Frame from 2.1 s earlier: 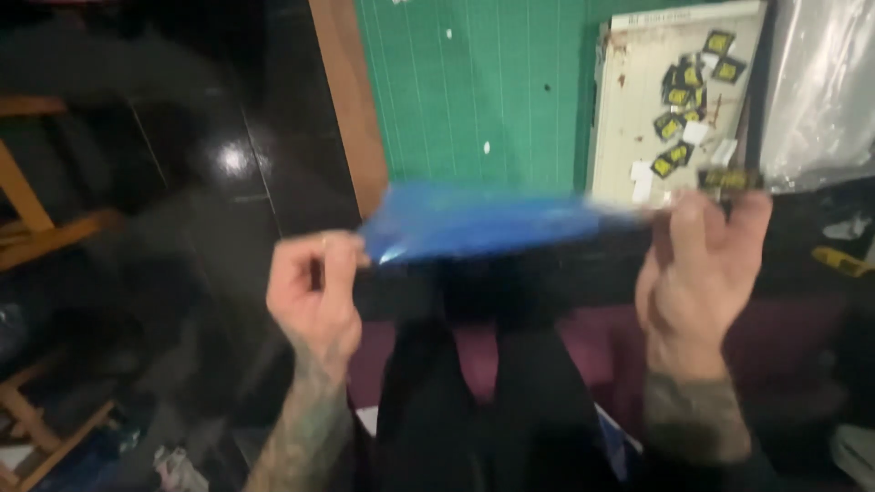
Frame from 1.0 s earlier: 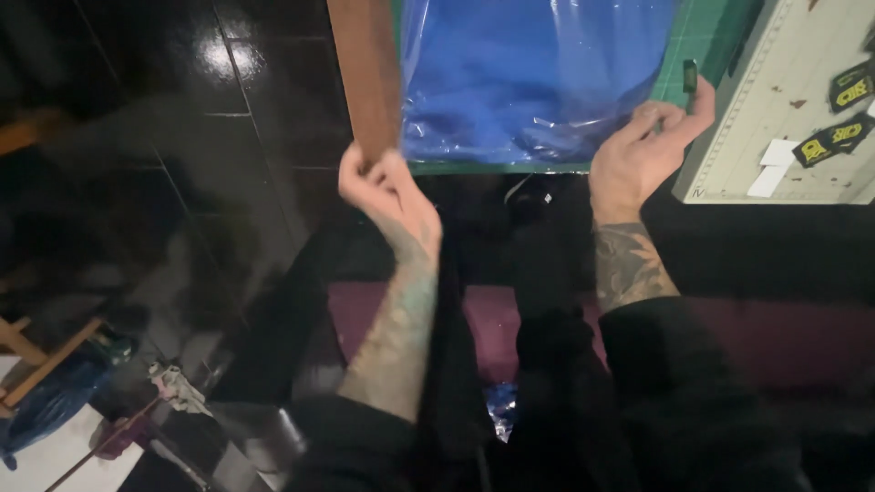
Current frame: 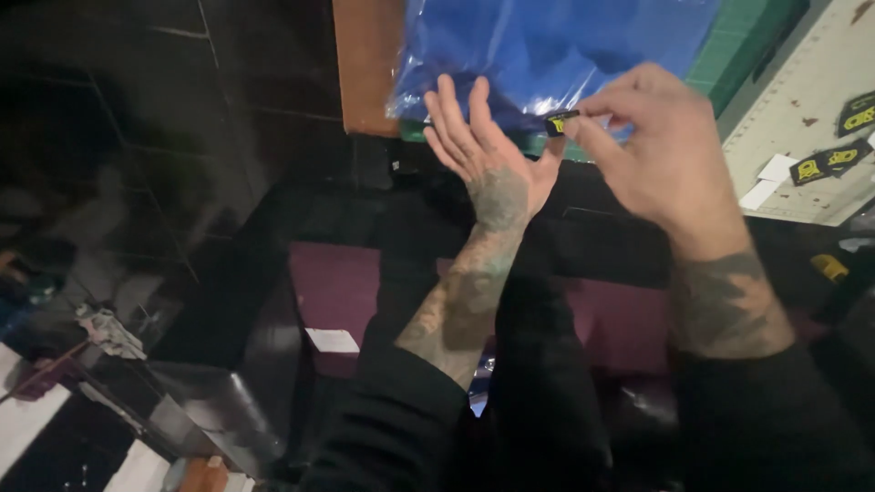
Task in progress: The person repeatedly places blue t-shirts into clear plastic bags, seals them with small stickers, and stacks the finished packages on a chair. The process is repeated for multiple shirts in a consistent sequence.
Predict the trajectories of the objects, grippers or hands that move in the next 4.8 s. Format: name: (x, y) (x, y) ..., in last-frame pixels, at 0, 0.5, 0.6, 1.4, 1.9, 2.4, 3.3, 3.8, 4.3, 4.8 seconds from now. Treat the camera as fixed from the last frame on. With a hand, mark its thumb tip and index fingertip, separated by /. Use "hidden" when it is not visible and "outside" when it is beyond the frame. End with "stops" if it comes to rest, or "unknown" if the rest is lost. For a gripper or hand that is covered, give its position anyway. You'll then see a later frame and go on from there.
small black and yellow sticker: (561, 123) (548, 118) (544, 115) (532, 105) (530, 129) (529, 121) (526, 110) stops
left hand: (569, 122)/(480, 82) (551, 124)/(480, 84) (537, 117)/(479, 83) (501, 146)/(474, 103) (527, 156)/(485, 99) (523, 136)/(498, 92) (508, 117)/(499, 63) (600, 99)/outside (599, 85)/outside (575, 83)/outside
right hand: (582, 127)/(584, 107) (550, 134)/(557, 124) (546, 129)/(554, 121) (533, 119)/(546, 114) (527, 138)/(539, 130) (520, 132)/(532, 128) (586, 65)/(589, 51) outside outside (591, 10)/outside

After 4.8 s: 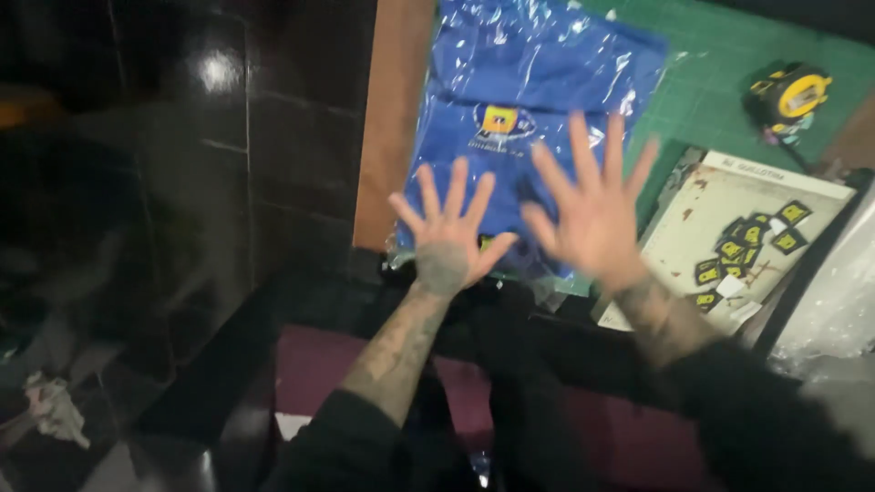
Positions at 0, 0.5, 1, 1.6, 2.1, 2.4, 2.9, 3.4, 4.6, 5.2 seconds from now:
blue t-shirt in clear plastic bag: (526, 130) (533, 137) (440, 83) outside stops
blue t-shirt in clear plastic bag: hidden hidden hidden hidden hidden outside outside outside (436, 468) outside
small black and yellow sticker: (487, 243) (494, 244) (292, 201) hidden hidden hidden hidden hidden hidden hidden
left hand: (516, 235)/(489, 175) (497, 208)/(444, 154) (177, 83)/(197, 45) outside unknown
right hand: (518, 202)/(530, 139) (544, 214)/(602, 168) (398, 119)/(447, 104) outside (603, 458)/(595, 448) (517, 443)/(523, 430) outside outside outside outside

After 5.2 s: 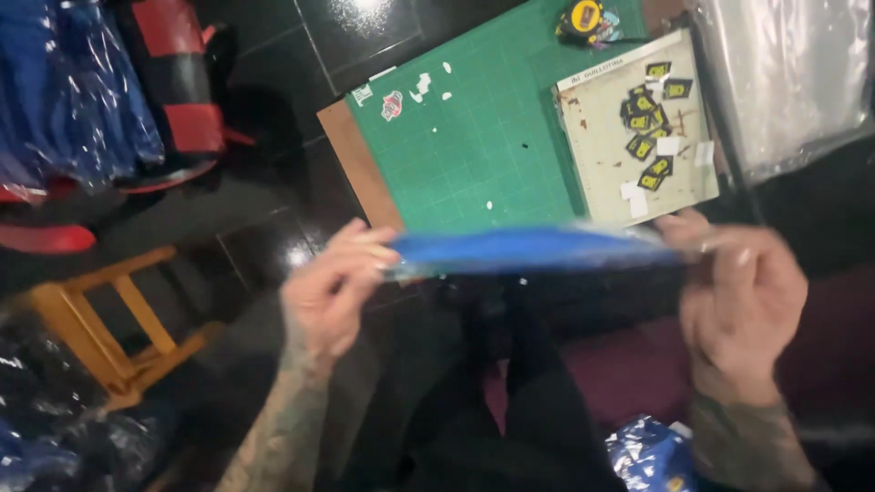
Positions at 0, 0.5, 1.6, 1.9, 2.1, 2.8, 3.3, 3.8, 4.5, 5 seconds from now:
blue t-shirt in clear plastic bag: (526, 250) (454, 148) (469, 169) stops
small black and yellow sticker: (649, 180) (649, 180) (649, 180) (649, 180) (649, 180) (664, 175) (660, 197) (626, 227) (604, 262) (607, 265)
left hand: (388, 279)/(385, 282) (404, 228)/(406, 231) (426, 254)/(410, 249) (510, 299)/(495, 292) (596, 272)/(587, 258) (653, 203)/(652, 177) (675, 199)/(669, 189) (638, 226)/(633, 218) (620, 266)/(616, 258) (622, 269)/(618, 261)
right hand: (725, 249)/(702, 255) (551, 160)/(542, 174) (628, 172)/(631, 164) (650, 159)/(658, 143) (654, 166)/(659, 149) (668, 177)/(677, 168) (680, 199)/(680, 190) (653, 219)/(657, 223) (635, 264)/(629, 261) (638, 265)/(633, 263)

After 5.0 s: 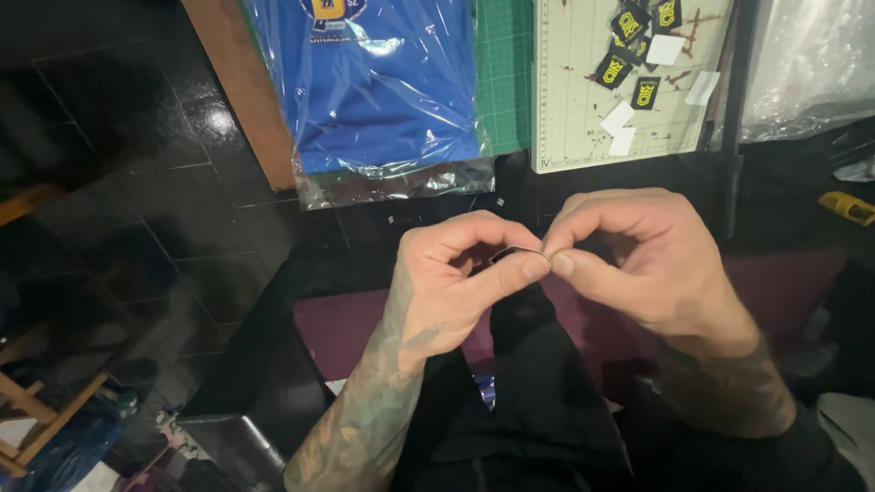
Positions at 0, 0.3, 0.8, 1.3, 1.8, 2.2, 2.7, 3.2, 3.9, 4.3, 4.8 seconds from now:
blue t-shirt in clear plastic bag: (376, 55) (376, 55) (376, 55) (376, 55) (376, 55) (376, 55) (376, 55) (368, 121) (372, 118) (375, 111) (379, 108)
small black and yellow sticker: (518, 251) (539, 260) (558, 257) (593, 242) (548, 221) (469, 272) (497, 197) (463, 170) (504, 119) (490, 131) (389, 179)
white sticker backing paper: hidden hidden hidden (609, 233) (609, 196) hidden hidden hidden hidden hidden hidden
left hand: (536, 269)/(533, 255) (551, 276)/(547, 260) (569, 273)/(563, 255) (582, 251)/(575, 251) (518, 245)/(520, 248) (455, 286)/(461, 284) (333, 238)/(309, 216) (301, 196)/(302, 192) (283, 180)/(285, 174) (284, 156)/(290, 152) (288, 164)/(293, 159)
right hand: (562, 267)/(554, 264) (578, 276)/(572, 265) (609, 270)/(599, 252) (619, 244)/(622, 236) (638, 201)/(635, 194) (494, 300)/(492, 260) (480, 224)/(495, 188) (478, 182)/(465, 166) (492, 158)/(504, 113) (490, 144)/(494, 133) (402, 182)/(408, 170)

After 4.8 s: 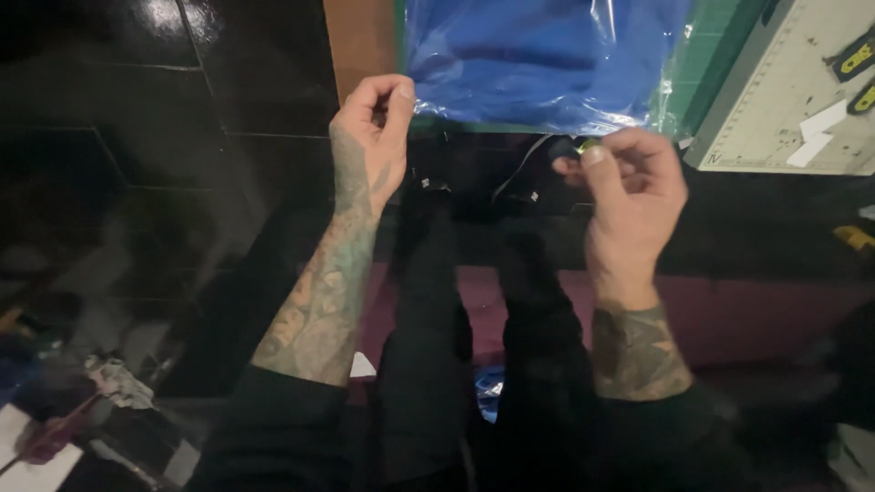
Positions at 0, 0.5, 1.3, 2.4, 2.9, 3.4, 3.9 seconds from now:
blue t-shirt in clear plastic bag: (547, 38) (544, 32) (547, 34) outside stops
small black and yellow sticker: (591, 148) (577, 123) (529, 115) hidden hidden hidden hidden
left hand: (409, 94)/(412, 88) (404, 96)/(409, 90) (405, 97)/(409, 92) (600, 54)/outside (621, 53)/outside (619, 44)/outside (605, 50)/outside
right hand: (593, 154)/(611, 139) (596, 130)/(602, 116) (538, 111)/(539, 99) unknown

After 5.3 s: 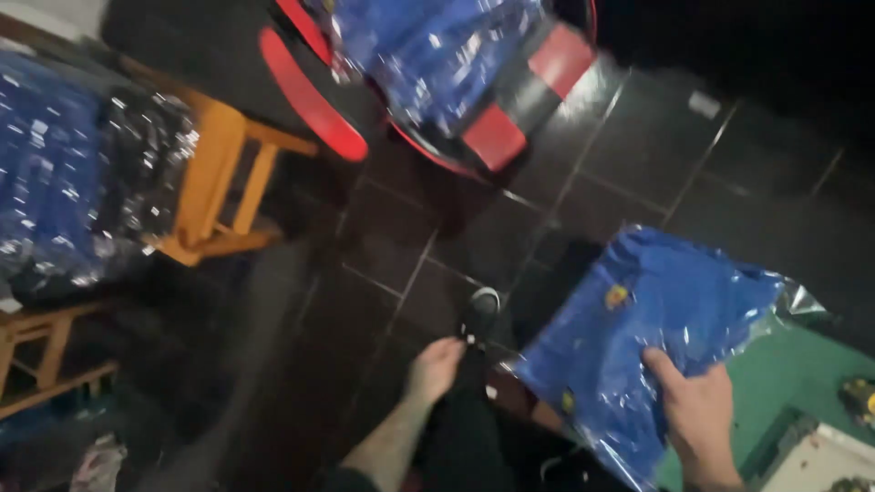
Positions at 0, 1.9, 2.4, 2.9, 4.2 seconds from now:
blue t-shirt in clear plastic bag: (645, 342) (563, 95) (563, 95) hidden hidden

